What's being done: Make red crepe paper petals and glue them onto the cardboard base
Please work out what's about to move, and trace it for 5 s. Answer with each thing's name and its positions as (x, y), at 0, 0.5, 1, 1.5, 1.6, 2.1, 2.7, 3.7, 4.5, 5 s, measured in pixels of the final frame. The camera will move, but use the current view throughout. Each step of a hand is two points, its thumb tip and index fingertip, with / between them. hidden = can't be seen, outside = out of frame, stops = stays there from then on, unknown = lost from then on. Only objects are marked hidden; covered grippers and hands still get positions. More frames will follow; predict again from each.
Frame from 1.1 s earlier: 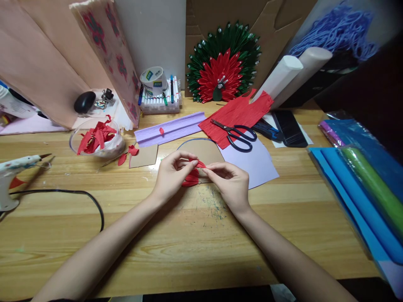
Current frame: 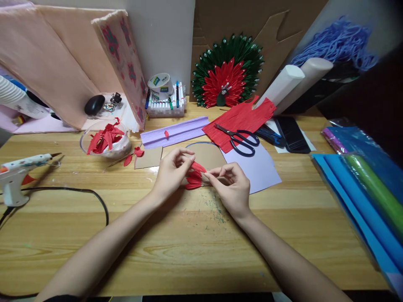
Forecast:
red crepe paper petal: (198, 167) (201, 171) (201, 172) (200, 179) (200, 179) (200, 177) (200, 167) (200, 170) (198, 174) (199, 175)
left hand: (195, 157)/(193, 154) (200, 169)/(202, 167) (196, 171)/(201, 171) (199, 179)/(204, 178) (199, 179)/(202, 178) (199, 178)/(202, 175) (200, 162)/(200, 159) (198, 167)/(199, 167) (195, 173)/(198, 174) (197, 175)/(202, 175)
right hand: (208, 174)/(221, 177) (207, 175)/(219, 177) (207, 176)/(215, 178) (206, 179)/(210, 178) (205, 180)/(209, 179) (206, 177)/(203, 175) (210, 174)/(208, 175) (209, 177)/(206, 177) (208, 179)/(204, 177) (207, 179)/(202, 178)

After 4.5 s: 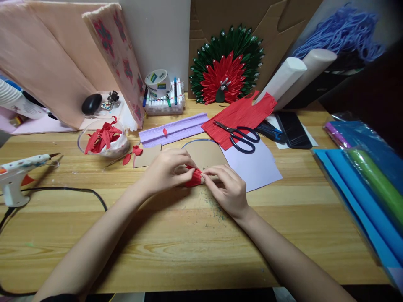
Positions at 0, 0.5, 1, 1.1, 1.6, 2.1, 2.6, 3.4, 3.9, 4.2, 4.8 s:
red crepe paper petal: (197, 172) (198, 173) (198, 173) (198, 174) (198, 170) (201, 171) (199, 172) (200, 164) stops
left hand: (193, 171)/(197, 172) (196, 173)/(201, 173) (197, 173)/(199, 175) (197, 172)/(200, 174) (197, 172)/(202, 168) (196, 172)/(201, 169) (195, 166)/(198, 169) (198, 158)/(195, 161) (200, 157)/(196, 171) (205, 164)/(200, 169) (204, 162)/(197, 172)

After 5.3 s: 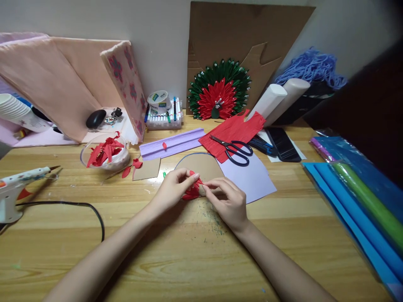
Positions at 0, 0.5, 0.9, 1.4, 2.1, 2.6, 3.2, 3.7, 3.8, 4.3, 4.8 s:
left hand: (200, 174)/(195, 184) (186, 166)/(186, 175) (178, 165)/(180, 172) (183, 169)/(184, 174) (197, 175)/(194, 183) (199, 175)/(196, 183) (199, 176)/(196, 184) (201, 179)/(197, 185) (201, 180)/(197, 185) (193, 169)/(191, 179) (199, 176)/(194, 178)

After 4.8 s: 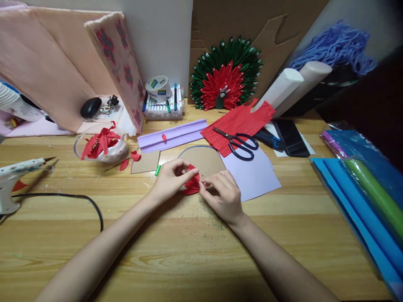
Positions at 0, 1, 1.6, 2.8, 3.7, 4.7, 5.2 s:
red crepe paper petal: (194, 172) (212, 160) (199, 171) (196, 173) (175, 173) (90, 182) (90, 177)
white hot glue gun: (12, 176) (12, 176) (12, 176) (12, 176) (12, 176) (16, 190) (7, 201)
left hand: (200, 170)/(194, 173) (194, 164)/(196, 160) (198, 166)/(197, 175) (191, 170)/(198, 167) (175, 166)/(176, 174) outside outside
right hand: (203, 183)/(201, 185) (219, 171)/(221, 177) (208, 181)/(212, 184) (204, 180)/(203, 182) (184, 185)/(182, 185) (91, 189)/(94, 191) (97, 195)/(101, 196)

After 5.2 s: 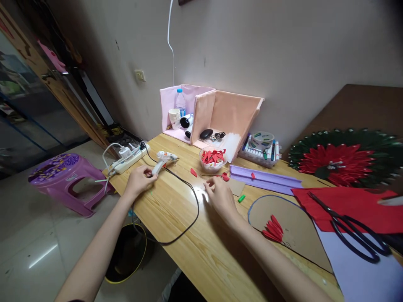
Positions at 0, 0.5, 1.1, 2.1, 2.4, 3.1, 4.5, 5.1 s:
white hot glue gun: (163, 160) (279, 213) (351, 259) (349, 256) (351, 255) (365, 260) (165, 156) (167, 152)
left hand: (157, 175)/(154, 175) (256, 242)/(253, 242) (271, 232)/(269, 216) (272, 232)/(268, 217) (271, 233)/(268, 217) (271, 238)/(268, 216) (167, 169)/(162, 165) (187, 170)/(186, 171)
right hand: (207, 184)/(206, 186) (261, 227)/(242, 209) (342, 273)/(335, 287) (346, 273)/(361, 299) (348, 272)/(364, 301) (352, 275)/(339, 276) (189, 168)/(191, 167) (194, 170)/(191, 170)

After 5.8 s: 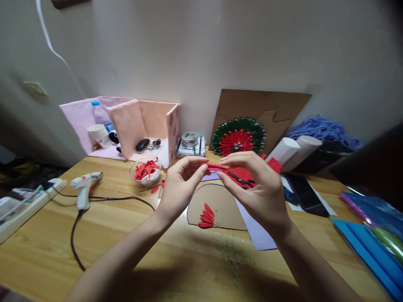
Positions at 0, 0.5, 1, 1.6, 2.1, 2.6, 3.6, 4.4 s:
red crepe paper petal: (214, 167) (231, 174) (230, 175) (231, 175) (232, 175) (235, 175) (219, 173) (218, 175)
left hand: (208, 166)/(209, 161) (229, 176)/(231, 168) (228, 178)/(232, 174) (228, 178)/(231, 177) (229, 181)/(236, 176) (227, 180)/(236, 175) (224, 169)/(221, 173) (223, 170)/(221, 175)
right hand: (221, 174)/(220, 167) (239, 183)/(238, 178) (237, 181)/(235, 176) (236, 180)/(236, 174) (236, 177)/(236, 174) (244, 176)/(242, 174) (231, 185)/(229, 189) (229, 185)/(229, 191)

